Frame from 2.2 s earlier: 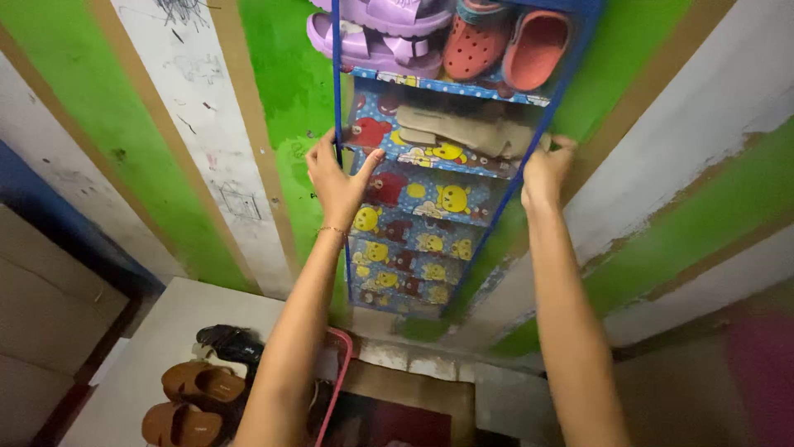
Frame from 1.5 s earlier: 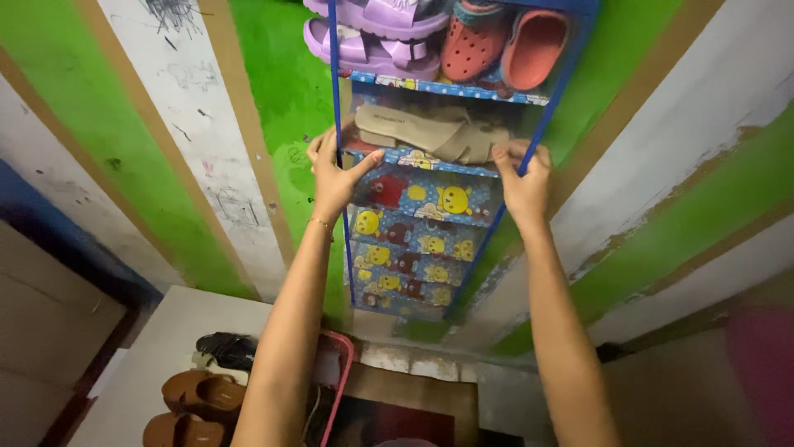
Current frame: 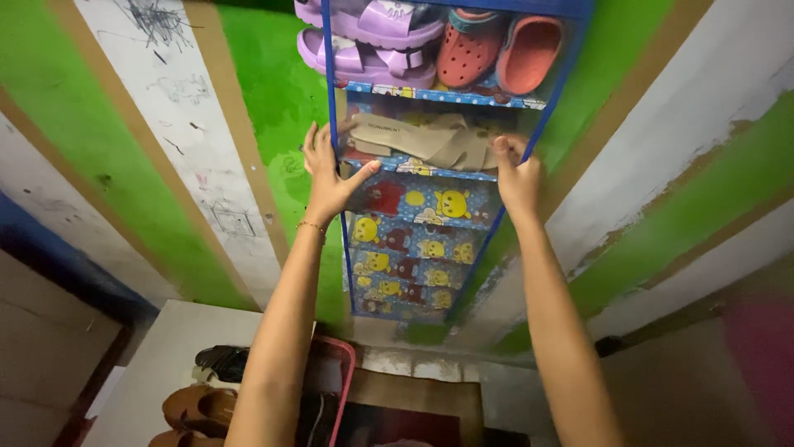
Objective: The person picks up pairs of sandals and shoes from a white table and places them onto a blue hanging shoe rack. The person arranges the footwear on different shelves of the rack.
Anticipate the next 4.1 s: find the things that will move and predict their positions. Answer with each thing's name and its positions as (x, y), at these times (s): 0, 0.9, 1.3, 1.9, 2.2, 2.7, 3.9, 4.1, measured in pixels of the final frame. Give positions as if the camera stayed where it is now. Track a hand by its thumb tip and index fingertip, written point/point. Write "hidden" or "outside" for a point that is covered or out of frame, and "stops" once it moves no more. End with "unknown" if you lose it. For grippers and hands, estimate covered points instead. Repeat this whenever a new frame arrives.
left hand: (383, 168)/(352, 125) (376, 168)/(346, 123) (379, 169)/(349, 126) (374, 172)/(344, 142) (380, 192)/(325, 157) (374, 289)/(341, 251) (206, 412)/(167, 392) (200, 404)/(164, 388)
right hand: (497, 138)/(495, 143) (494, 150)/(496, 141) (494, 148)/(497, 147) (492, 156)/(498, 161) (494, 188)/(525, 171) (437, 270)/(469, 239) (249, 383)/(252, 348) (247, 376)/(237, 358)

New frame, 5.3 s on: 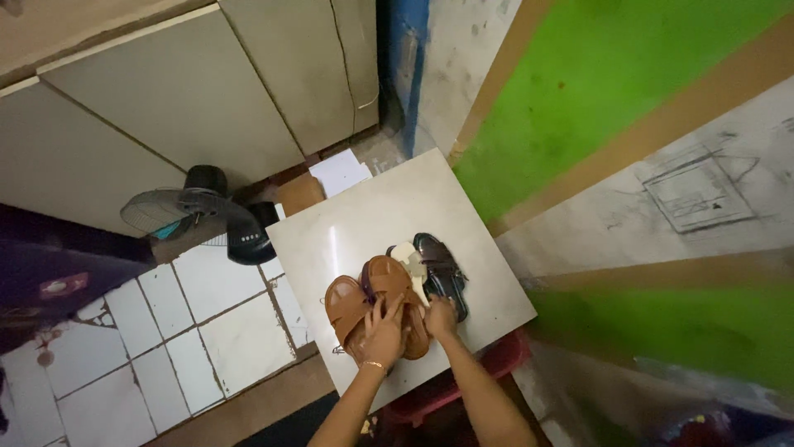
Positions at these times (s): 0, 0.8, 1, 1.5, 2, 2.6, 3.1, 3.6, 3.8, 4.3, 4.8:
beige heeled slide sandal: (412, 268) (425, 296) (435, 304) (469, 371) outside outside outside outside outside outside outside
left hand: (407, 329)/(402, 304) (394, 336)/(383, 310) (388, 351)/(378, 314) (456, 395)/(434, 361) outside outside outside outside outside outside outside
right hand: (424, 306)/(429, 297) (440, 328)/(439, 326) (445, 337)/(452, 332) (458, 395)/(466, 387) outside outside outside outside outside outside outside

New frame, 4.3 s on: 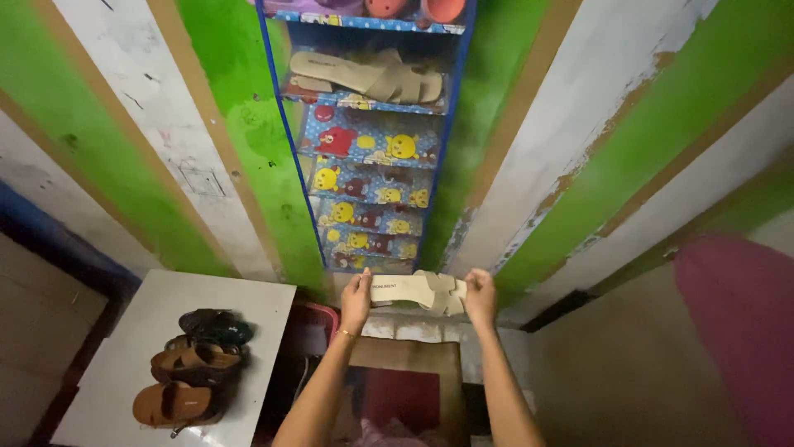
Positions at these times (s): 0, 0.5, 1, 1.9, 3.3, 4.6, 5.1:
beige heeled slide sandal: (417, 292) (406, 281) (385, 278) (378, 299) (348, 286) (539, 134) (494, 82)
left hand: (370, 273)/(376, 282) (354, 261)/(361, 273) (328, 261)/(336, 266) (392, 283)/(380, 281) (313, 270)/(310, 275) (333, 101)/(288, 53) (334, 97)/(299, 62)
right hand: (470, 273)/(473, 269) (372, 296)/(370, 279) (404, 272)/(423, 265) (416, 231)/(411, 248) (377, 279)/(394, 278) (589, 173)/(584, 179) (562, 88)/(548, 96)

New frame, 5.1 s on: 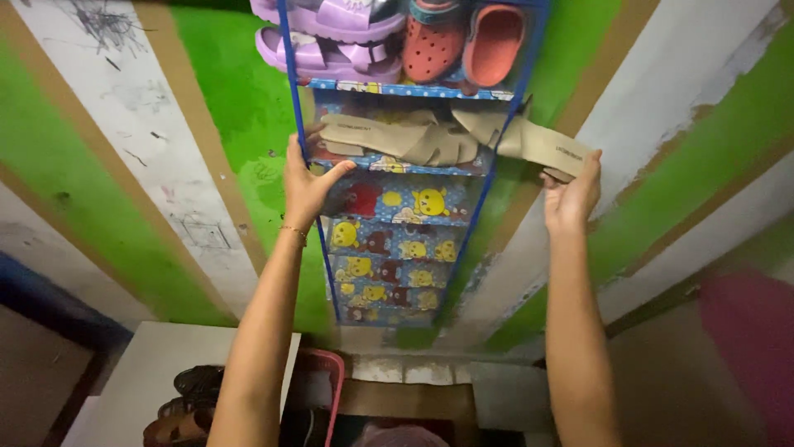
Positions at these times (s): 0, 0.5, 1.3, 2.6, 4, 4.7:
beige heeled slide sandal: (397, 139) (400, 139) (402, 154) stops
beige heeled slide sandal: (521, 140) (510, 124) (407, 125) (395, 127) stops
left hand: (355, 165)/(317, 130) (354, 167)/(318, 129) (355, 169)/(316, 130) (354, 154)/(318, 104) (346, 134)/(323, 103) (345, 126)/(327, 111)
right hand: (599, 150)/(580, 155) (577, 124)/(564, 130) (494, 113)/(478, 118) (480, 138)/(468, 141) (467, 133)/(469, 135) (459, 137)/(464, 137)

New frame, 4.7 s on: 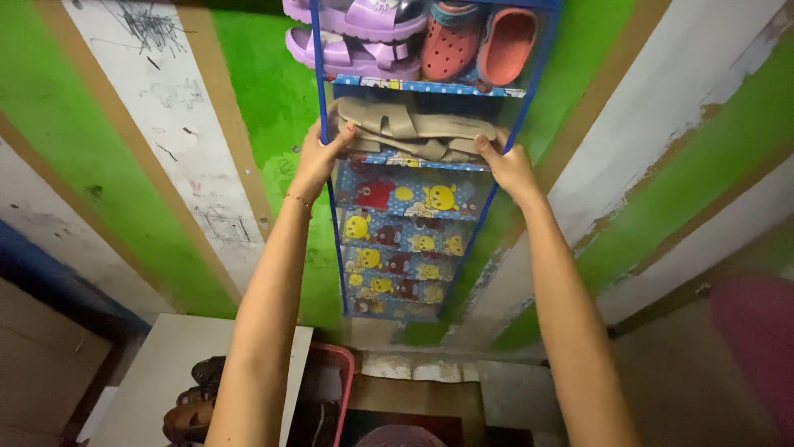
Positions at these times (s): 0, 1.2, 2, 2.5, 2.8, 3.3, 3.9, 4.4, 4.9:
left hand: (366, 122)/(348, 108) (371, 155)/(313, 108) (350, 302)/(347, 264) (310, 365)/(304, 371) (260, 422)/(238, 404) (214, 444)/(178, 433) (207, 429)/(175, 428) outside outside
right hand: (475, 134)/(479, 135) (476, 150)/(500, 134) (435, 282)/(456, 264) (332, 347)/(326, 335) (284, 388)/(277, 367) (233, 414)/(218, 390) (212, 414)/(205, 399) (205, 446)/(197, 439) (194, 445)/(194, 439)

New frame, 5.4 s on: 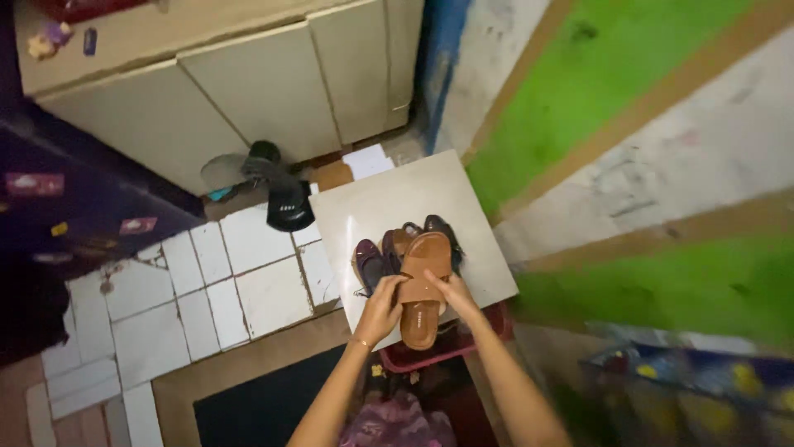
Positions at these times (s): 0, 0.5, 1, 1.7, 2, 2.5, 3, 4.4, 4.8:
brown slide sandal: (423, 287) (461, 321) (472, 347) (555, 430) outside outside outside outside outside
left hand: (399, 309)/(407, 279) (487, 321)/(464, 309) (513, 357)/(490, 342) outside/(577, 445) outside outside outside outside outside
right hand: (422, 267)/(433, 265) (510, 320)/(490, 329) (530, 386)/(540, 343) outside outside outside outside outside outside

